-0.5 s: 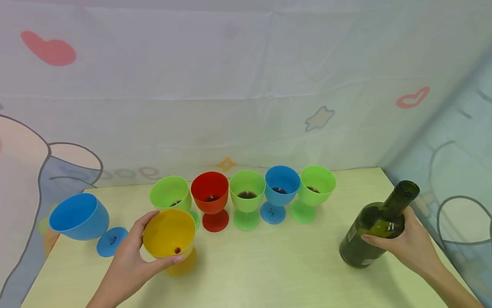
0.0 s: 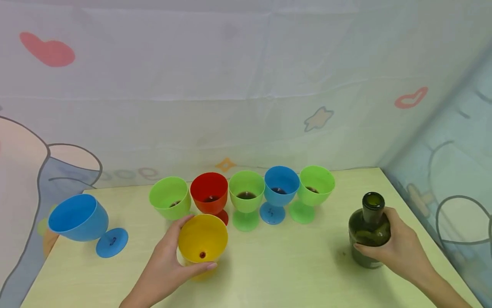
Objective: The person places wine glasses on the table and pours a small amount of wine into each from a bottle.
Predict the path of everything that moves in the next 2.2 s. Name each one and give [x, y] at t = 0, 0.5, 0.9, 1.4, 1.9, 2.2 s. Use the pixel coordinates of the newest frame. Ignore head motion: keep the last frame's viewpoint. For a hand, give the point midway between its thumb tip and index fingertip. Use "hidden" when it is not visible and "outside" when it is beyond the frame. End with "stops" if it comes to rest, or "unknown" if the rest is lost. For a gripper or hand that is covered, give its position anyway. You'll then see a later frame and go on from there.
yellow plastic goblet: [203, 244] [229, 240] [247, 241] [257, 247] [259, 248] hidden
dark green wine bottle: [370, 231] [346, 234] [355, 237] [355, 235] [358, 227] hidden
left hand: [206, 230] [231, 230] [248, 234] [259, 241] [260, 242] unknown
right hand: [356, 224] [344, 233] [333, 235] [327, 231] [327, 216] unknown

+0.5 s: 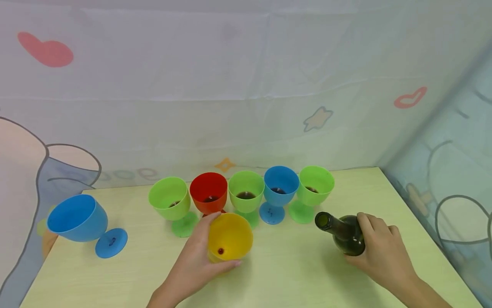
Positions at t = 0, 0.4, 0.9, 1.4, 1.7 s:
yellow plastic goblet: [228, 240] [247, 241] [256, 247] [259, 249] hidden
dark green wine bottle: [346, 234] [355, 237] [354, 235] [357, 226] hidden
left hand: [231, 230] [247, 234] [258, 241] [260, 242] unknown
right hand: [344, 232] [333, 235] [327, 231] [327, 216] unknown

